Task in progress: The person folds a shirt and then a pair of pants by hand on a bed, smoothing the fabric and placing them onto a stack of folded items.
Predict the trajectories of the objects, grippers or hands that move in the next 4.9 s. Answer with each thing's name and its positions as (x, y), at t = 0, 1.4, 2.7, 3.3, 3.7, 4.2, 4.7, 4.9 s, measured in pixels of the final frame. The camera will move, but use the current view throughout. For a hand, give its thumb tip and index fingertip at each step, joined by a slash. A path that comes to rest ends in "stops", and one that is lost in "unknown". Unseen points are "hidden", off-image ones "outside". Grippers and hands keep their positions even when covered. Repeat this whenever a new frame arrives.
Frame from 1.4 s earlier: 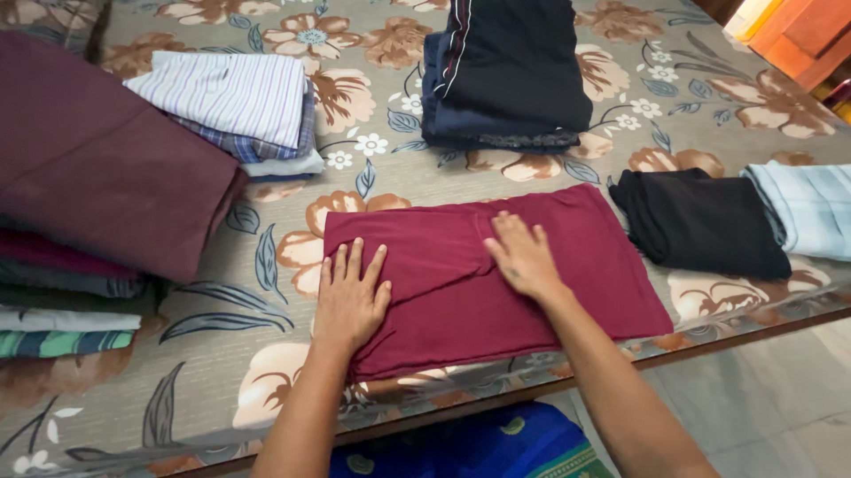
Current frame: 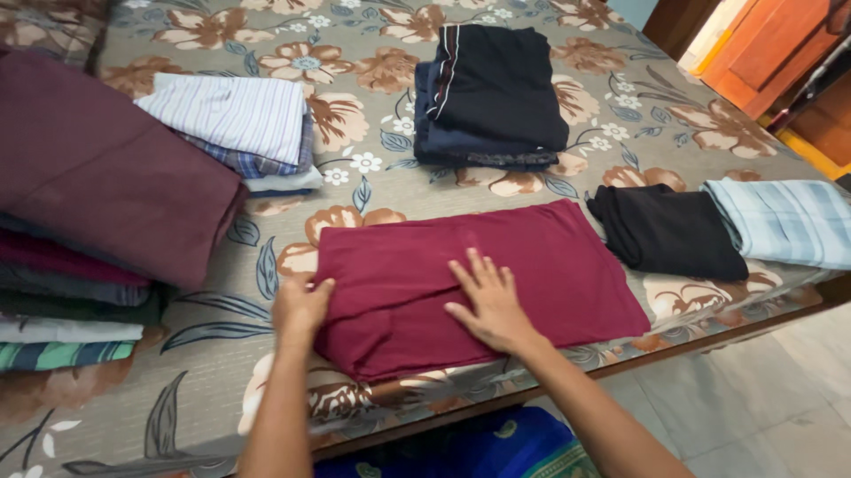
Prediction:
crimson red garment: (476, 289) (430, 293) (485, 291) (488, 288) (488, 288) (472, 291) (429, 301) (426, 300)
left hand: (331, 280)/(315, 273) (341, 342)/(310, 306) (471, 275)/(445, 247) (459, 304)/(411, 254) (463, 307)/(417, 253) (460, 307)/(414, 253) (357, 268)/(364, 249) (334, 276)/(337, 271)
right hand: (445, 304)/(453, 258) (495, 266)/(512, 238) (496, 269)/(513, 242) (424, 263)/(424, 231) (462, 254)/(479, 224) (550, 272)/(573, 257) (415, 272)/(417, 240) (368, 338)/(367, 317)

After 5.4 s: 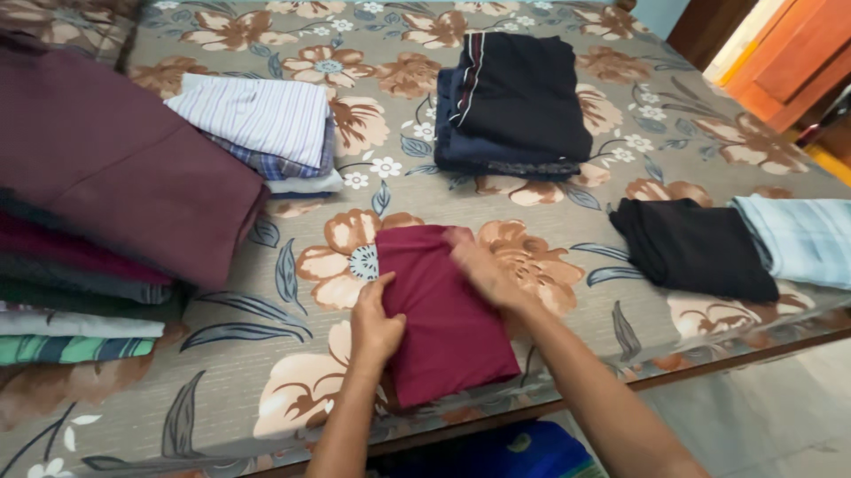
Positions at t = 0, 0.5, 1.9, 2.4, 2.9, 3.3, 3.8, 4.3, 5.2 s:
crimson red garment: (445, 316) (438, 315) (454, 326) (670, 225) (689, 250) (696, 232) stops
white striped shirt: (258, 117) (258, 117) (258, 117) (258, 117) (258, 117) (258, 117) (261, 101) (260, 102) (445, 325)
left hand: (399, 314)/(390, 270) (500, 376)/(499, 368) (438, 341)/(405, 287) (621, 176)/(595, 139) (491, 254)/(474, 215) (336, 217)/(317, 201) (262, 182)/(273, 179) (274, 168)/(296, 172) (391, 327)/(370, 278)
right hand: (458, 254)/(448, 235) (464, 229)/(465, 230) (502, 255)/(498, 246) (771, 201)/(771, 195) (701, 230)/(732, 205) (433, 224)/(430, 198) (298, 153)/(287, 125) (308, 131)/(295, 122) (494, 299)/(507, 265)

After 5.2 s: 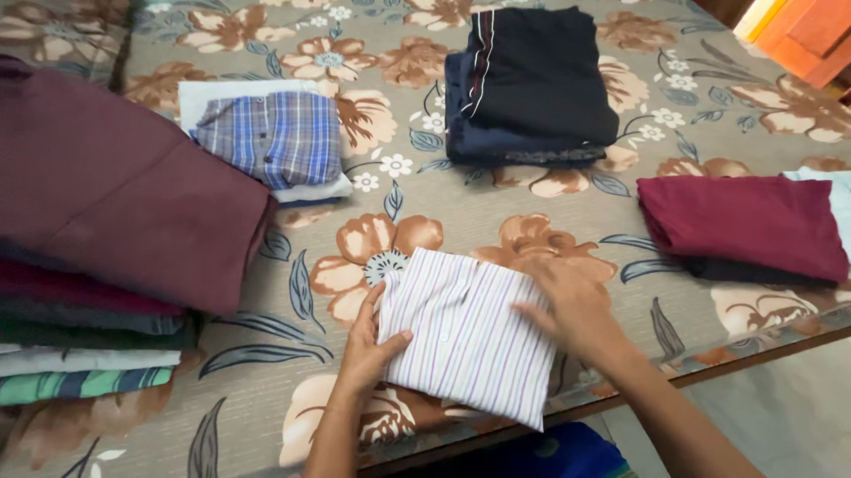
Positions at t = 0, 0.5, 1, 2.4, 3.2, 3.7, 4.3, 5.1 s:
white striped shirt: (465, 335) (478, 335) (485, 345) (448, 298) stops
left hand: (409, 341)/(385, 288) (427, 327)/(419, 292) (451, 337)/(500, 308) (420, 400)/(412, 384) (448, 421)/(439, 425) (437, 410)/(428, 408) (406, 402)/(381, 402) (404, 431)/(389, 372)
right hand: (516, 310)/(529, 272) (518, 301)/(521, 275) (516, 394)/(509, 369) (477, 326)/(480, 317) (459, 397)/(475, 396) (466, 420)/(473, 411) (511, 362)/(512, 353) (524, 383)/(526, 331)

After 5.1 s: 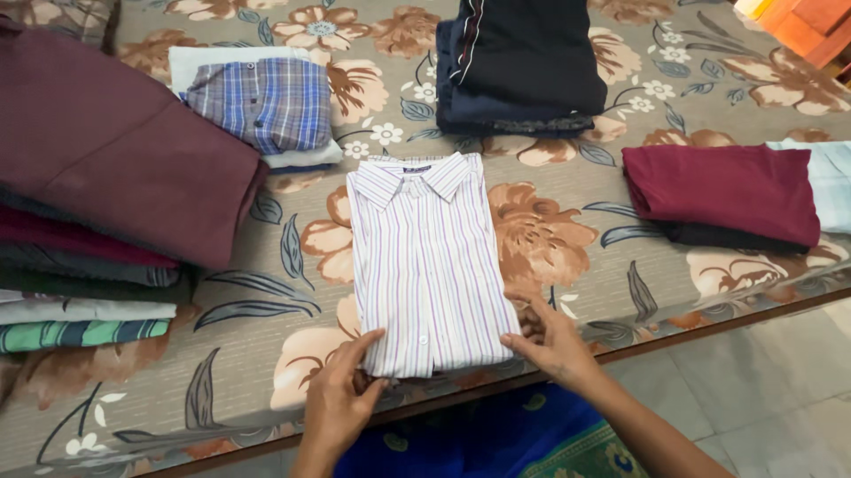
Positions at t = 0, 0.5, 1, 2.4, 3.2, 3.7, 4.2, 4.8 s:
white striped shirt: (428, 266) (427, 269) (429, 259) (416, 229) (575, 208) (684, 191) (718, 181) (715, 175)
left hand: (388, 383)/(374, 329) (374, 377)/(385, 352) (381, 326)/(386, 317) (371, 213)/(331, 199) (547, 216)/(534, 169) (674, 231)/(665, 195) (571, 216)/(561, 176) (314, 162)/(298, 151)
right hand: (502, 340)/(506, 293) (522, 354)/(483, 325) (538, 307)/(509, 284) (456, 207)/(492, 183) (661, 197)/(686, 164) (731, 198)/(744, 176) (625, 182)/(643, 145) (342, 175)/(336, 131)

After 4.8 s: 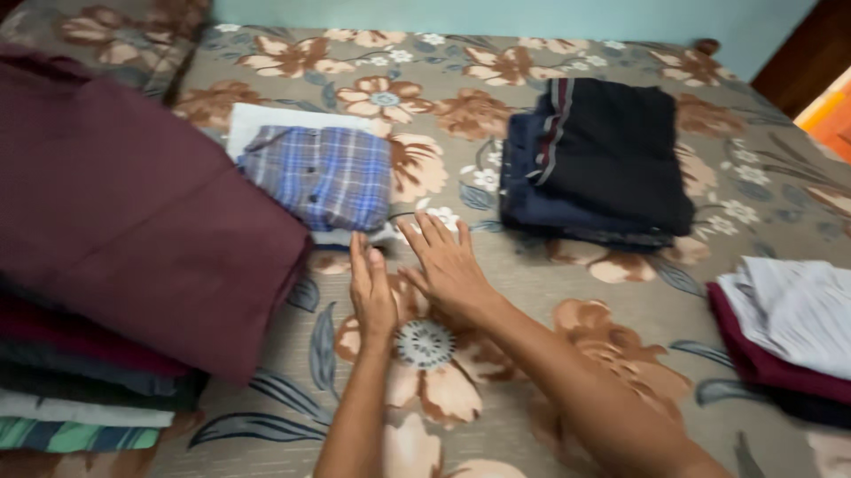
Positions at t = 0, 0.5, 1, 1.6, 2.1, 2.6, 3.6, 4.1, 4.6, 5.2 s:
blue plaid shirt: (322, 174) (328, 157) (483, 324) (475, 336) (472, 413) (480, 423) (488, 358) (492, 364) stops
left hand: (374, 253)/(356, 234) (324, 250)/(341, 233) (437, 362)/(384, 312) (432, 382)/(404, 338) (359, 341)/(361, 327) (418, 371)/(394, 341) (485, 356)/(475, 320) outside/(495, 432) outside outside
right hand: (401, 269)/(403, 221) (329, 181)/(308, 161) (517, 422)/(487, 385) (523, 294)/(527, 278) outside (583, 363)/(583, 349) (500, 331)/(497, 295) outside/(528, 471) outside outside

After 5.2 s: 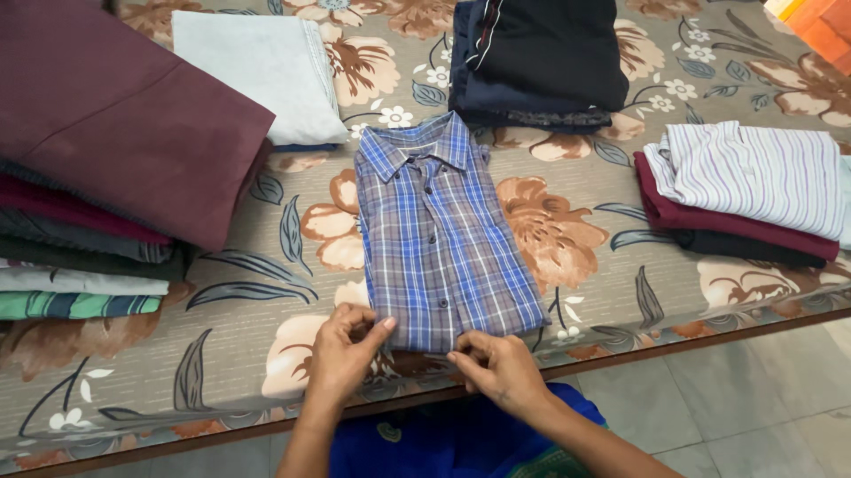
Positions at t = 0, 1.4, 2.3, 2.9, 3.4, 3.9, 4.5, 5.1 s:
left hand: (391, 321)/(383, 322) (382, 317)/(383, 322) (406, 324)/(387, 306) (460, 351)/(467, 317) (450, 342)/(449, 321) (447, 314)/(443, 264) (450, 311)/(442, 268) (446, 318)/(442, 273)
right hand: (451, 357)/(456, 360) (478, 348)/(481, 340) (469, 339)/(485, 337) (451, 373)/(461, 369) (466, 323)/(482, 319) (453, 294)/(478, 288) (464, 288)/(477, 283) (478, 303)/(476, 288)

